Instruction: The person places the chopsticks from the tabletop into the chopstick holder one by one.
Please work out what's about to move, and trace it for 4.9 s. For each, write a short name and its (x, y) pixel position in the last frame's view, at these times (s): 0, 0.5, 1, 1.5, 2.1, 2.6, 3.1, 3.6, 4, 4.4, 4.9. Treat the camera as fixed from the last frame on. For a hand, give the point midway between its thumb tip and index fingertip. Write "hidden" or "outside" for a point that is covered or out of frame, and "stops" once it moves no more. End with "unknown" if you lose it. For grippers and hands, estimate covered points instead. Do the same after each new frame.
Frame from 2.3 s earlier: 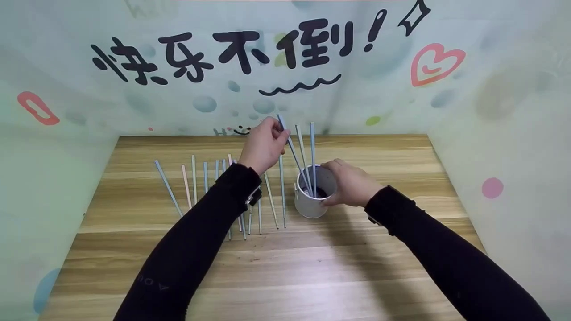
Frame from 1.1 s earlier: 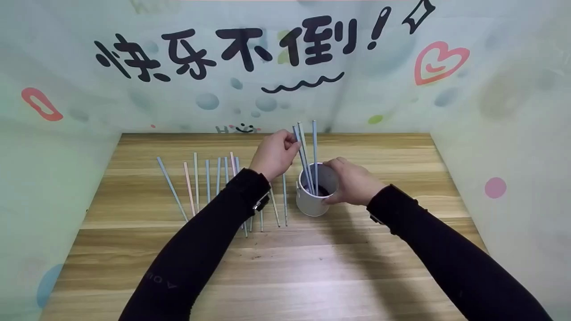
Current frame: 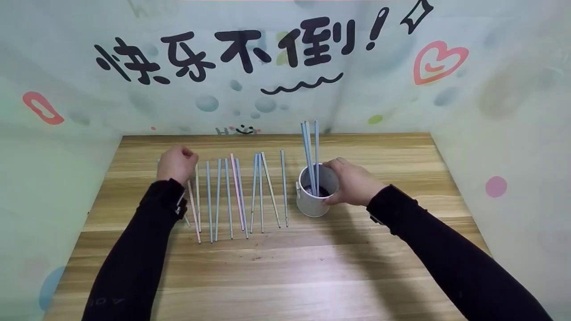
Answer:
pink chopstick: (193, 203) (193, 203) (193, 203) (193, 203) (193, 203) (187, 200) (180, 184) (187, 160) (199, 142) (215, 133) (241, 126)
left hand: (193, 150) (179, 165) (182, 172) (186, 174) (187, 175) (186, 169) (176, 152) (168, 124) (178, 107) (194, 97) (221, 91)

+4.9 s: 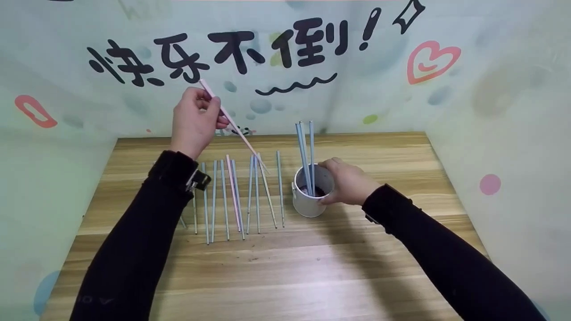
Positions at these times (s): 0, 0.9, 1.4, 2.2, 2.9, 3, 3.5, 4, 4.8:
pink chopstick: (236, 127) (272, 131) (283, 141) (292, 153) (297, 159) (297, 160) (303, 160) stops
left hand: (215, 92) (256, 97) (270, 106) (283, 123) (290, 134) (290, 135) (276, 135) (219, 133) (157, 151)

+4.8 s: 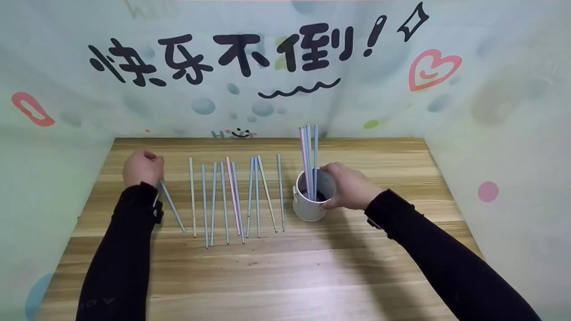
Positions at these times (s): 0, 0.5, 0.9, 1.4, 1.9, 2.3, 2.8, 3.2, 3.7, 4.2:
blue chopstick: (169, 198) (169, 198) (169, 198) (170, 195) (169, 198) (166, 201) (164, 188) (171, 170) (188, 150) (210, 137)
left hand: (156, 152) (154, 172) (160, 172) (162, 175) (161, 177) (161, 176) (154, 163) (152, 138) (166, 120) (189, 107)

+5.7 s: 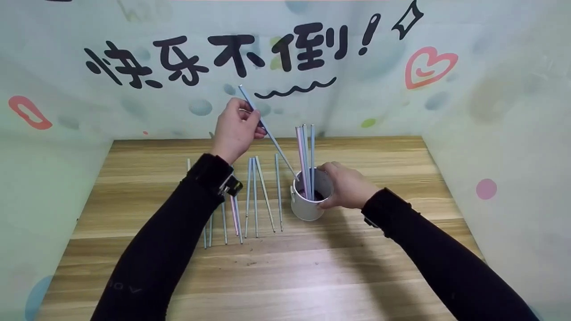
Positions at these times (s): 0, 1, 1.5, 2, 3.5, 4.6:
blue chopstick: (269, 132) (287, 150) (294, 160) stops
left hand: (255, 104) (278, 125) (286, 138) (292, 144) (204, 140) (184, 168)

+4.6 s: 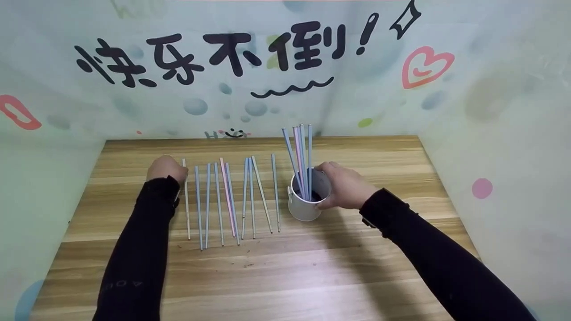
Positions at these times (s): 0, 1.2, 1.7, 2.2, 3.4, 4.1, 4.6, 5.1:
pale green chopstick: (186, 199) (182, 201) (180, 197) (174, 172) (205, 136) (237, 127) (254, 129) (267, 132)
left hand: (179, 168) (181, 176) (177, 169) (161, 143) (186, 106) (221, 96) (238, 97) (253, 102)

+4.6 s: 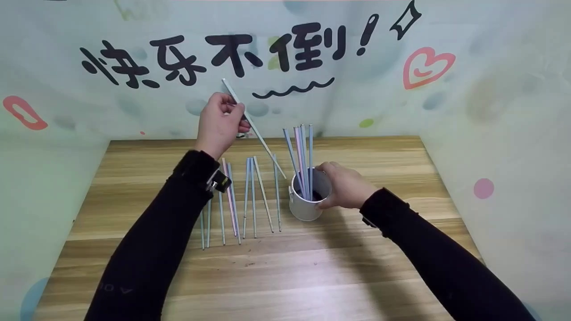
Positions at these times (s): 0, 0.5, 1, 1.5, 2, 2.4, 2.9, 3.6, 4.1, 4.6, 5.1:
pale green chopstick: (255, 129) (268, 132) (276, 140) (282, 147) (288, 156) (290, 162) (291, 163) (288, 168) stops
left hand: (239, 97) (254, 102) (265, 109) (273, 119) (280, 132) (283, 141) (284, 145) (251, 138) (207, 141) (190, 163) (195, 173)

